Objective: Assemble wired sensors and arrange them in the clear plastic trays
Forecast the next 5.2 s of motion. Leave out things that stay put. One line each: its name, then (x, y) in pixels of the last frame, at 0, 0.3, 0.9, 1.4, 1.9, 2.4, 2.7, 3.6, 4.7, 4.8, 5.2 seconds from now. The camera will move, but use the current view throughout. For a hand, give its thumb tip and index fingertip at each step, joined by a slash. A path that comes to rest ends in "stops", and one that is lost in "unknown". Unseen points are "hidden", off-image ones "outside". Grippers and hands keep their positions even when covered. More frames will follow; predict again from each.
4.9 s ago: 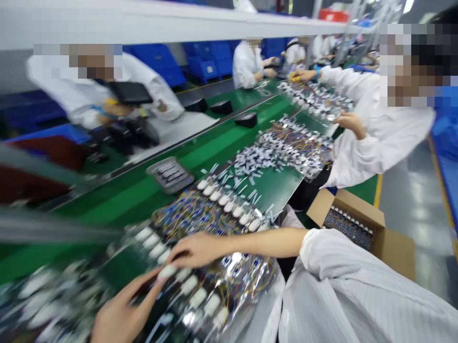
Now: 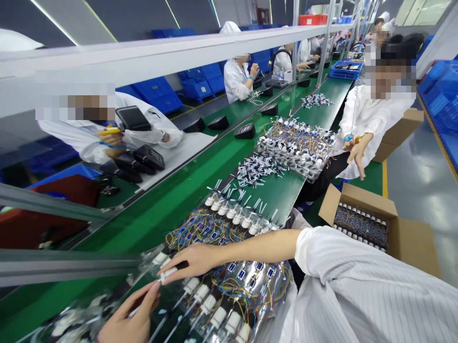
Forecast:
white cylindrical wired sensor: (168, 275) (168, 276) (171, 278) (172, 277) (171, 274) (172, 278) (172, 276) (163, 287) stops
right hand: (161, 286)/(159, 275) (160, 286)/(159, 275) (166, 292)/(164, 281) (166, 287)/(162, 277) (167, 282)/(164, 275) (171, 282)/(165, 277) (172, 281)/(165, 276) (188, 243)/(187, 240) (238, 188)/(238, 191) (206, 217)/(208, 218) (157, 276)/(162, 277)

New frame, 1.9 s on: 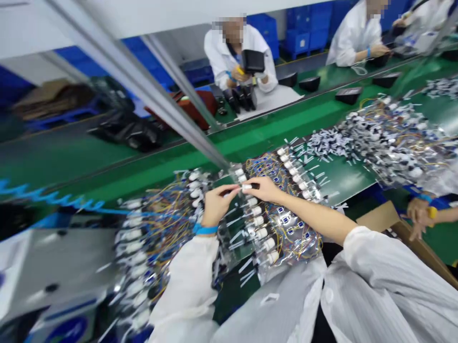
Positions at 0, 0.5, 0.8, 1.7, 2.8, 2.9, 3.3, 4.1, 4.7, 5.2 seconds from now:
left hand: (239, 190)/(238, 188) (241, 191)/(241, 190) (241, 190)/(241, 189) (242, 195)/(243, 192) (225, 181)/(228, 177) (230, 183)/(236, 176) (224, 178)/(229, 179) (240, 182)/(241, 181) stops
right hand: (243, 191)/(241, 185) (244, 193)/(241, 187) (244, 192)/(241, 186) (265, 175)/(263, 172) (311, 154)/(309, 157) (283, 163)/(283, 165) (238, 183)/(239, 186) (244, 184)/(241, 179) stops

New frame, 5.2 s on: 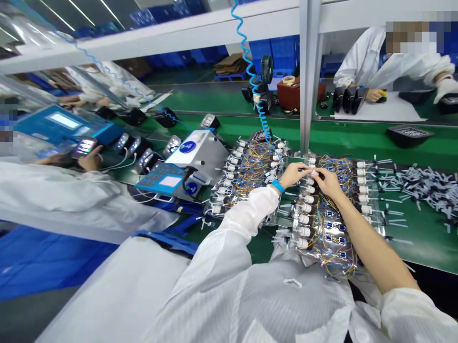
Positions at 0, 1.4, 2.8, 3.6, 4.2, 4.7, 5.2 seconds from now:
white cylindrical wired sensor: (312, 172) (312, 169) hidden (311, 159) (318, 159) (316, 163) (314, 163)
left hand: (312, 171)/(312, 170) (309, 169)/(310, 169) (316, 158)/(321, 157) (310, 150)/(312, 155) (312, 159)/(314, 156) (312, 160)/(313, 159) (314, 163)/(314, 162)

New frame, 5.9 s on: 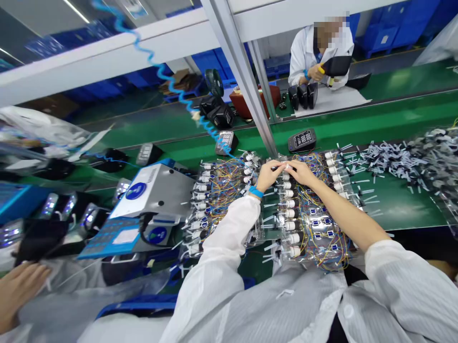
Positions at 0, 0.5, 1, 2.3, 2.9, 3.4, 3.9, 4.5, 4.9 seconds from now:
left hand: (285, 166)/(286, 166) (284, 167)/(285, 165) (283, 168)/(283, 165) (281, 168)/(280, 165) (283, 169)/(283, 166) (279, 171)/(279, 168) (269, 159)/(272, 156) (294, 168)/(294, 164) (280, 155)/(280, 157)
right hand: (285, 170)/(281, 165) (285, 170)/(281, 166) (284, 171)/(280, 166) (284, 168)/(283, 167) (285, 172)/(283, 167) (295, 159)/(294, 153) (368, 186)/(375, 191) (291, 163)/(294, 166) (287, 164)/(282, 165)

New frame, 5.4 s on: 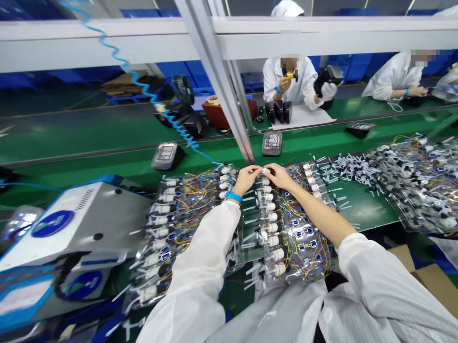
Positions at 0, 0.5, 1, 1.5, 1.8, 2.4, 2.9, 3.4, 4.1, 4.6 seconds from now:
left hand: (262, 169)/(262, 170) (261, 171)/(261, 171) (260, 173)/(260, 173) (261, 175)/(260, 175) (262, 174)/(261, 172) (263, 174)/(262, 172) (263, 172)/(263, 171) (264, 173)/(264, 171) (259, 176)/(258, 173) (317, 327)/(305, 340)
right hand: (265, 173)/(263, 169) (264, 173)/(261, 169) (262, 177)/(260, 172) (261, 179)/(260, 174) (264, 178)/(261, 173) (265, 177)/(261, 172) (265, 175)/(262, 169) (265, 174)/(264, 171) (272, 178)/(268, 174) (374, 240)/(371, 237)

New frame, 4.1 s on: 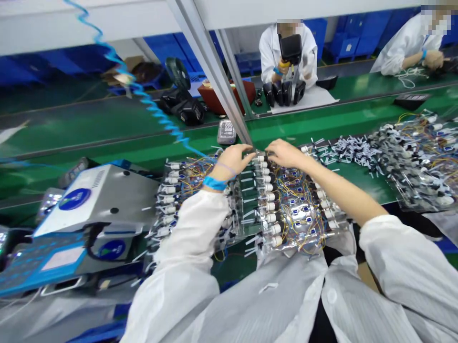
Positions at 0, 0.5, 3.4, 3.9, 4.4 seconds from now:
white cylindrical wired sensor: hidden (332, 224) hidden (444, 239) (379, 240)
left hand: (256, 157)/(255, 155) (306, 284)/(296, 295) (333, 231)/(329, 228) (330, 237)/(329, 237) (353, 253)/(349, 247)
right hand: (269, 160)/(265, 156) (368, 217)/(366, 215) unknown

